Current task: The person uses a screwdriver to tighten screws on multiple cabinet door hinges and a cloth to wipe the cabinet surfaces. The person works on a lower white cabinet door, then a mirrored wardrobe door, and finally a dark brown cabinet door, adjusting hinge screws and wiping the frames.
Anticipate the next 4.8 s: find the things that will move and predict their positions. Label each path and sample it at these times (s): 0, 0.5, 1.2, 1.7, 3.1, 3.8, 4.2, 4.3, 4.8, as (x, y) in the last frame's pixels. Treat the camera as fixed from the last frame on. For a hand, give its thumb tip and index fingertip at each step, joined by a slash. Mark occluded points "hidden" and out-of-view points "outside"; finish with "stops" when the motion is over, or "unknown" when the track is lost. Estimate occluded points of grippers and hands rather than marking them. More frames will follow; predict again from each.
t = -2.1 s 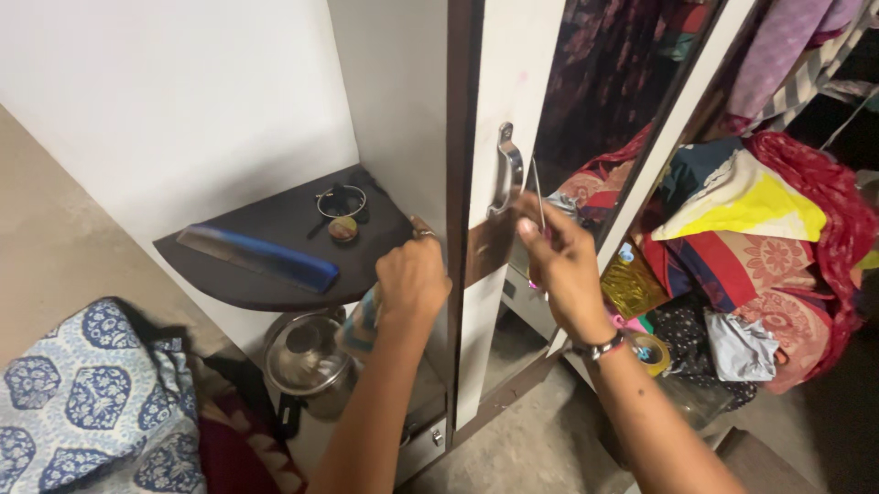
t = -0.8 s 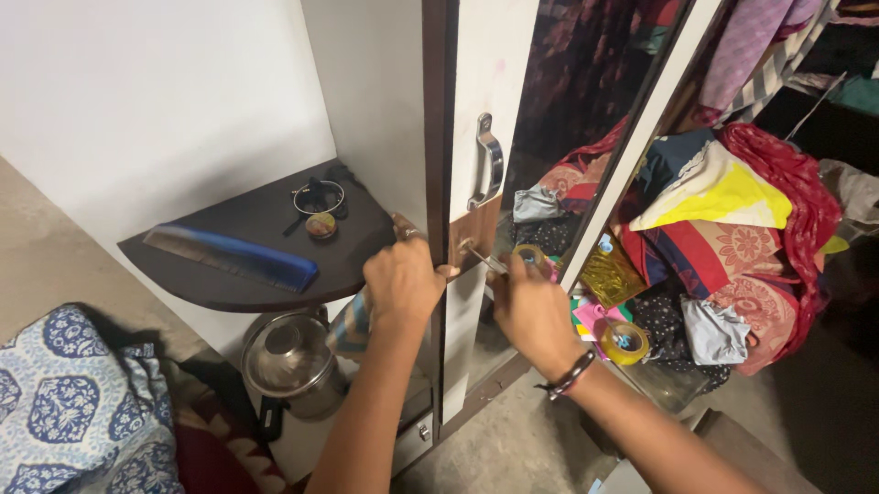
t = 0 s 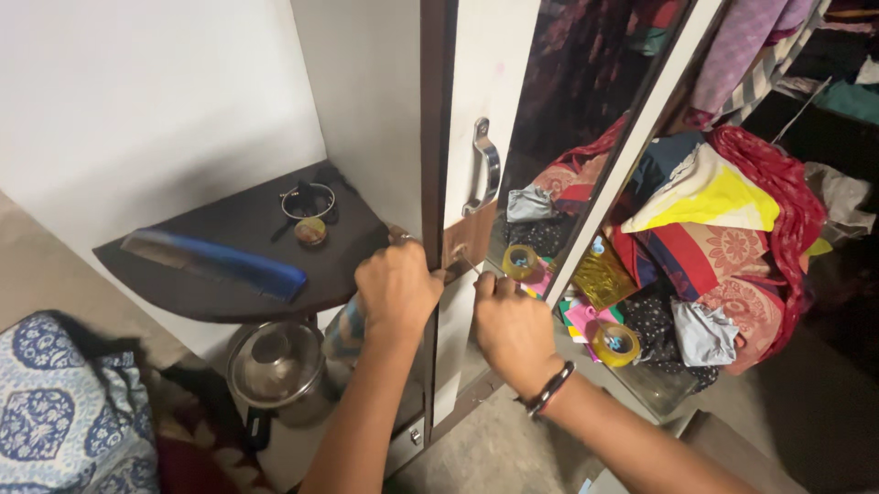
small screwdriver: (481, 277) (484, 274) (488, 280) (506, 218) (491, 281) (488, 278) (484, 270) (486, 273) (522, 229)
right hand: (486, 296)/(493, 290) (484, 285)/(492, 287) (490, 291)/(495, 297) (489, 225)/(486, 221) (500, 301)/(495, 279) (500, 296)/(493, 268) (495, 289)/(491, 269) (491, 284)/(488, 279) (520, 239)/(514, 237)

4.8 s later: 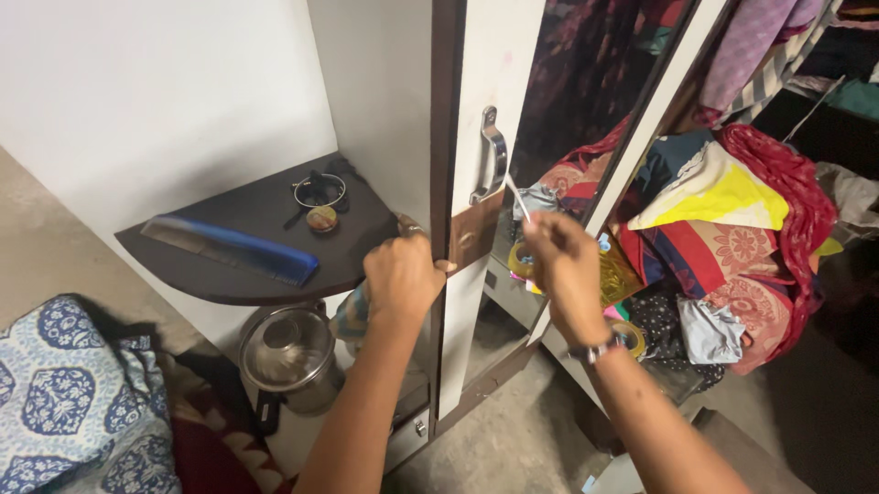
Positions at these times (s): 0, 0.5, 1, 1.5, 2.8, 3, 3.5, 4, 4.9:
small screwdriver: (527, 220) (547, 190) (550, 204) (542, 290) (569, 310) (605, 332) (748, 433) (772, 464) (878, 486)
blue and cream striped cloth: (350, 316) (344, 315) (445, 373) (449, 351) (471, 367) (487, 363) (577, 377) (644, 414) (680, 490)
mirrored wardrobe door with dark brown back: (556, 167) (573, 173) (572, 180) (571, 183) (599, 192) (589, 198) (730, 251) (761, 267) (781, 271)
left hand: (449, 262)/(418, 259) (455, 279)/(412, 256) (503, 274)/(455, 256) (499, 278)/(462, 263) (505, 289)/(514, 280) (546, 305)/(544, 308) (701, 408)/(690, 370) (775, 391)/(734, 370) (784, 400)/(792, 470)
right hand: (525, 229)/(520, 227) (514, 201)/(516, 205) (525, 216)/(520, 209) (544, 298)/(538, 289) (514, 324)/(564, 278) (558, 348)/(595, 306) (728, 438)/(719, 428) (740, 444)/(750, 426) (836, 459)/(849, 452)

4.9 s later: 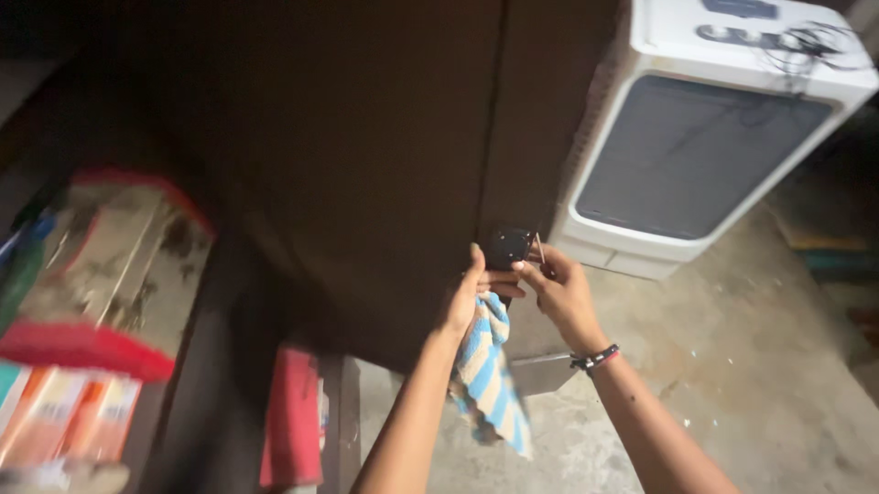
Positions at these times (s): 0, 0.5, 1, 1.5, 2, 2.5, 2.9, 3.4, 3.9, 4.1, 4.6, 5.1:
small screwdriver: (543, 258) (557, 284) (547, 271) (551, 269) (548, 254) (549, 251) (550, 249) (553, 239) (554, 234) (553, 236) (538, 238) (535, 246)
blue and cream striped cloth: (488, 368) (486, 336) (488, 324) (495, 324) (504, 322) (402, 211) (451, 130) (460, 107) (460, 106) (458, 108) (441, 116) (437, 116)
mirrored wardrobe door with dark brown back: (398, 172) (403, 144) (404, 136) (404, 140) (409, 130) (407, 116) (409, 122) (411, 117) (408, 120) (411, 121) (406, 120) (402, 121)
left hand: (475, 253)/(513, 284) (513, 224)/(524, 260) (514, 222)/(523, 238) (514, 222)/(525, 239) (513, 213)/(531, 235) (517, 211)/(526, 195) (560, 173)/(577, 150) (568, 151)/(579, 142) (569, 147)/(580, 141) (565, 150)/(575, 144) (558, 154)/(570, 148) (560, 155)/(569, 149)
right hand: (520, 266)/(520, 251) (550, 315)/(559, 289) (545, 303)/(549, 272) (546, 304)/(551, 271) (540, 276)/(550, 254) (541, 269)/(554, 252) (542, 272)/(556, 253) (552, 243)/(554, 245) (547, 264)/(552, 257) (549, 254)/(550, 251) (531, 261)/(537, 255) (530, 266)/(537, 256)

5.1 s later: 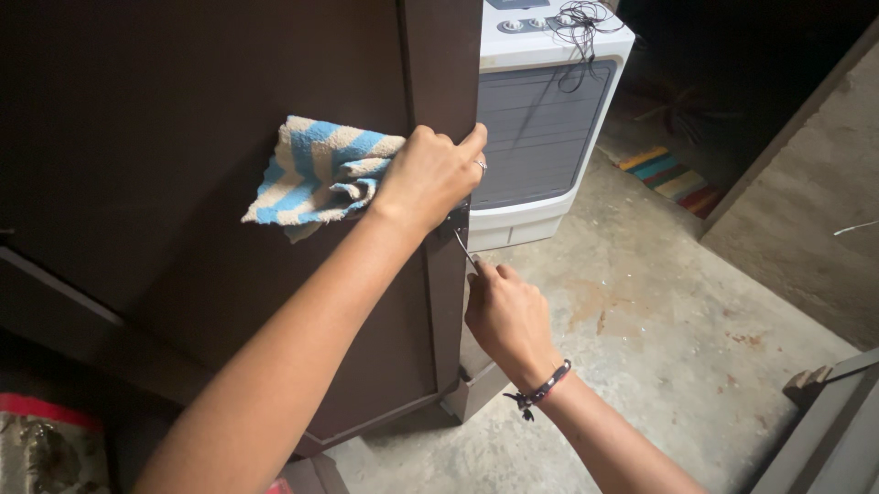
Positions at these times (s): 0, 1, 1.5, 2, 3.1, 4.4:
small screwdriver: (471, 259) (467, 246) (462, 238) (456, 241) (469, 275) (462, 257)
blue and cream striped cloth: (324, 174) (330, 172) (343, 297) (401, 300) (388, 291) (461, 343)
mirrored wardrobe door with dark brown back: (288, 192) (294, 182) (289, 175) (295, 175) (294, 184) (286, 192)
left hand: (457, 170)/(462, 162) (462, 165)/(467, 157) (436, 235)/(421, 219) (473, 225)/(422, 234) (444, 241)/(425, 234) (433, 263)/(436, 244)
right hand: (476, 279)/(476, 267) (469, 263)/(471, 255) (464, 271)/(472, 259) (463, 278)/(473, 251) (473, 283)/(467, 288) (466, 260)/(458, 271)

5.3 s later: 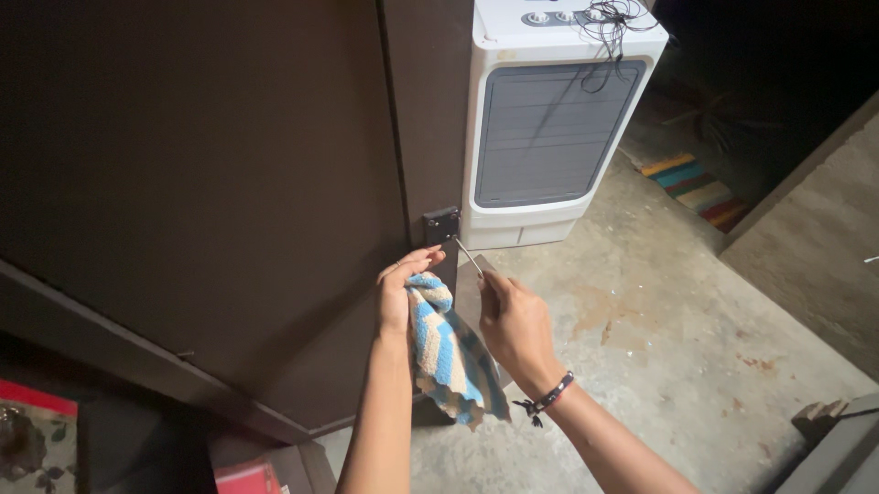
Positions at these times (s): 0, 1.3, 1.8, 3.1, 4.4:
small screwdriver: (481, 272) (476, 264) (480, 266) (467, 213) (468, 258)
blue and cream striped cloth: (449, 350) (440, 329) (443, 331) (409, 287) (454, 272)
left hand: (418, 265)/(435, 250) (433, 220)/(439, 245) (416, 228)/(442, 246) (500, 263)/(503, 258) (440, 254)/(442, 235)
right hand: (484, 283)/(484, 274) (478, 274)/(476, 272) (483, 274)/(479, 278) (481, 245)/(467, 239) (458, 267)/(454, 251)

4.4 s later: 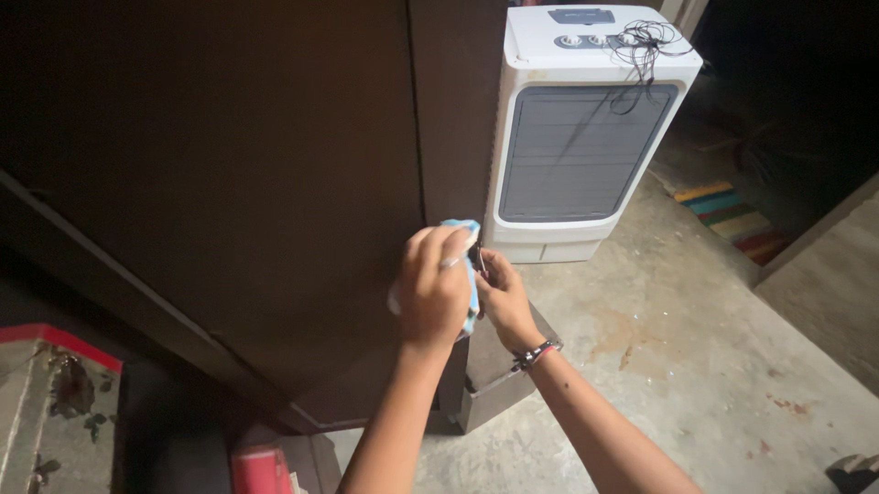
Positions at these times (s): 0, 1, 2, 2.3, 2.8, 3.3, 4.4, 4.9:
small screwdriver: (482, 263) (474, 246) (488, 260) (493, 265) (457, 235) (440, 229) (436, 209) (442, 180)
blue and cream striped cloth: (463, 272) (475, 295) (452, 281) (423, 310) (431, 373) hidden (465, 402) (431, 326)
left hand: (452, 254)/(454, 236) (457, 266)/(448, 263) (446, 265)/(445, 248) (397, 286)/(392, 267) (450, 287)/(444, 272) (479, 285)/(464, 254) (465, 261)/(466, 249) (456, 219)/(449, 217)
right hand: (471, 272)/(469, 256) (480, 249)/(462, 241) (484, 262)/(479, 254) (491, 288)/(500, 259) (456, 277)/(462, 235) (429, 301)/(448, 234) (430, 264)/(446, 214) (430, 220)/(446, 193)

